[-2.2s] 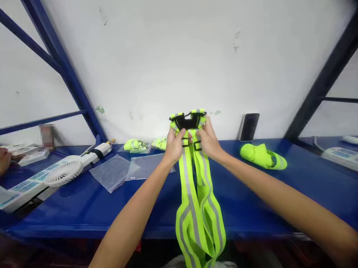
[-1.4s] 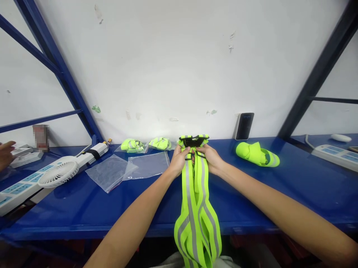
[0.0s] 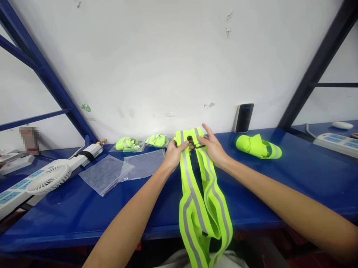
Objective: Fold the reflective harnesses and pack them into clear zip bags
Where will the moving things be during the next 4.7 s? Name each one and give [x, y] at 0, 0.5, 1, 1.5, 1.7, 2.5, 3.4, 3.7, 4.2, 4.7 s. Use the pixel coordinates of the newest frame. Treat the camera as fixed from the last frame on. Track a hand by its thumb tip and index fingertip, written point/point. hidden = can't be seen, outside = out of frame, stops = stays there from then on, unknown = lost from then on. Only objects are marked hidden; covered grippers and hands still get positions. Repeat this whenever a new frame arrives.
neon yellow reflective harness: [200, 194] [201, 191] [198, 190] [192, 188] [196, 189] [203, 189] [197, 183] stops
left hand: [191, 141]/[187, 136] [193, 143]/[186, 137] [193, 142]/[186, 138] [187, 139]/[181, 134] [187, 141]/[181, 135] [184, 136]/[192, 136] [187, 147]/[180, 130] [186, 141]/[184, 134] stops
right hand: [197, 137]/[198, 127] [196, 136]/[194, 139] unknown

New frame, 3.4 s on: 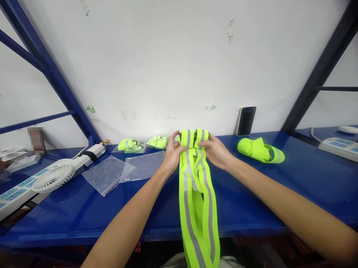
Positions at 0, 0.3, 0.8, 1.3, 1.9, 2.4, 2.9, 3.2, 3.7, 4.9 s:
neon yellow reflective harness: [197, 186] [196, 186] [196, 185] [198, 186] [190, 177] [192, 179] [195, 170] [194, 172] [195, 167] [196, 166]
left hand: [188, 149]/[181, 132] [187, 144]/[185, 137] [186, 143]/[185, 135] [187, 144]/[186, 137] [186, 142]/[181, 131] [188, 142]/[183, 131] [186, 144]/[184, 135] [185, 147]/[184, 137] [188, 147]/[191, 142] [188, 142]/[185, 140]
right hand: [199, 145]/[199, 134] [198, 146]/[199, 131] [196, 147]/[194, 132] [197, 141]/[194, 131] [196, 150]/[193, 135] [194, 152]/[193, 141] [199, 139]/[195, 136] [198, 140]/[195, 135] [200, 143]/[198, 131] [197, 148]/[192, 135]

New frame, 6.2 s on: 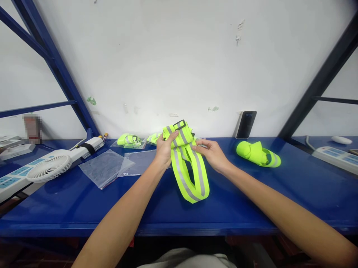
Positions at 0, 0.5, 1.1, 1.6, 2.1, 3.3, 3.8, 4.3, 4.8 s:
neon yellow reflective harness: [186, 153] [187, 156] [187, 157] [186, 152] [184, 144] [186, 152] [184, 152] [186, 151] [183, 156]
left hand: [178, 132]/[176, 130] [185, 135]/[181, 132] [185, 136]/[182, 133] [181, 132]/[174, 127] [182, 129]/[174, 128] [180, 133]/[173, 130] [180, 134]/[175, 131] [179, 134]/[175, 130] [182, 137]/[180, 134]
right hand: [192, 147]/[194, 149] [193, 147]/[192, 141] [193, 147]/[194, 146] [195, 145]/[192, 142] [181, 151]/[182, 152] [193, 142]/[191, 135] [192, 147]/[191, 147] [197, 141]/[198, 143] [194, 145]/[196, 142]

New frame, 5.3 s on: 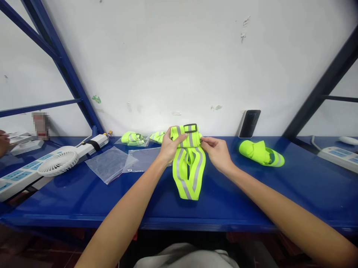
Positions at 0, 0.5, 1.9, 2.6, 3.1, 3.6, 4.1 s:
neon yellow reflective harness: [187, 153] [188, 153] [192, 158] [194, 156] [196, 150] [196, 144] [196, 142]
left hand: [187, 136]/[182, 131] [188, 135]/[183, 130] [200, 148]/[199, 138] [197, 149]/[197, 138] [196, 150]/[189, 135] [197, 142]/[187, 129] [197, 143]/[194, 133]

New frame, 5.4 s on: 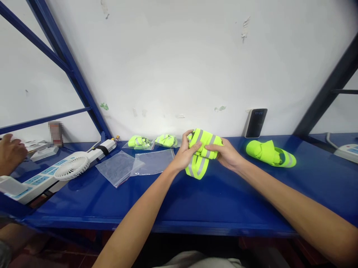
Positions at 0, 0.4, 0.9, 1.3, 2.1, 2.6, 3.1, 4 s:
neon yellow reflective harness: [202, 149] [207, 140] [211, 138] [211, 139] [204, 143] [200, 149] stops
left hand: [201, 142]/[195, 132] [205, 150]/[203, 146] [200, 145]/[199, 147] [202, 150]/[200, 142] [203, 147]/[193, 141] [199, 150]/[191, 144] [192, 150]/[192, 141] [197, 158]/[194, 139]
right hand: [205, 146]/[202, 139] [211, 137]/[212, 132] [216, 133]/[214, 128] [214, 135]/[214, 130] [206, 148]/[203, 138] [200, 160]/[197, 145] [203, 148]/[201, 142] [201, 146]/[201, 146]

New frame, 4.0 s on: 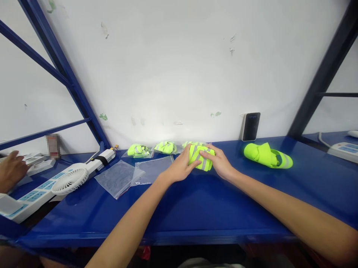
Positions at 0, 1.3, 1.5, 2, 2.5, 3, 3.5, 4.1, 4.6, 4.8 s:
neon yellow reflective harness: [201, 156] [206, 154] [207, 154] [204, 157] [201, 161] [200, 164] [200, 164] [194, 161] [189, 160] [194, 155]
clear zip bag: [153, 170] [176, 166] [176, 165] [174, 164] [171, 162] [175, 162] [184, 159] [182, 160] [187, 161] [195, 156]
left hand: [197, 165]/[193, 145] [193, 177]/[194, 154] [193, 177]/[191, 156] [193, 176]/[190, 155] [195, 174]/[195, 150] [199, 178]/[196, 149] [199, 174]/[200, 151] [196, 171]/[195, 150] [207, 178]/[211, 154] [182, 153]/[164, 134]
right hand: [201, 152]/[201, 152] [206, 147]/[205, 144] [206, 147]/[205, 144] [203, 151]/[202, 146] [199, 155]/[200, 153] [197, 158]/[199, 156] [196, 158]/[197, 153] [196, 159]/[196, 150] [194, 158]/[194, 153] [200, 152]/[199, 147]

